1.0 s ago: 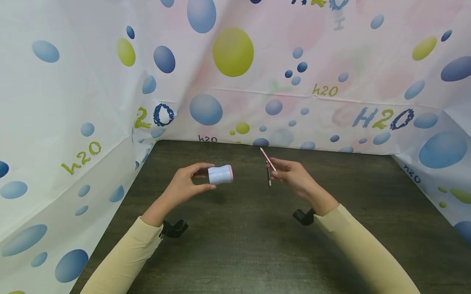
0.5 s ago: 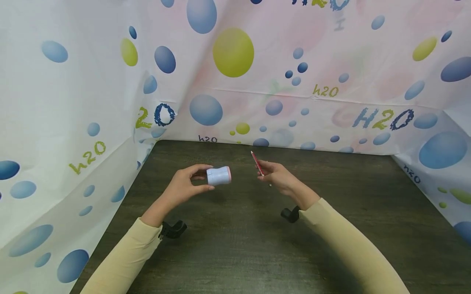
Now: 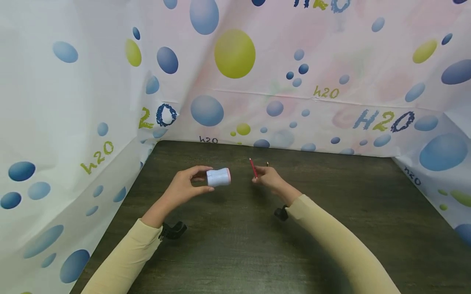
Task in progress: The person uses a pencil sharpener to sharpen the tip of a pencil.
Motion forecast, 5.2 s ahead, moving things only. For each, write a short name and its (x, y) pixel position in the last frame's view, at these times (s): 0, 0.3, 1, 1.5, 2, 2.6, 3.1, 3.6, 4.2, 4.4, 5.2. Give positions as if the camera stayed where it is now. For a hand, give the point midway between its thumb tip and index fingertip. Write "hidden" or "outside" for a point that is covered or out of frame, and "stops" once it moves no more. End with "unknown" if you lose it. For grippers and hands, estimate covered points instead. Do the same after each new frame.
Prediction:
blue and pink pencil sharpener: (219, 177) (218, 178) (218, 177) (217, 178) (217, 179) (216, 178) (215, 178) (205, 166) (208, 161) (209, 160) (214, 161)
left hand: (211, 179) (210, 180) (210, 180) (210, 179) (210, 181) (209, 181) (208, 179) (200, 169) (206, 166) (208, 165) (214, 164)
right hand: (253, 173) (251, 174) (250, 174) (252, 176) (251, 182) (249, 184) (250, 184) (247, 182) (244, 188) stops

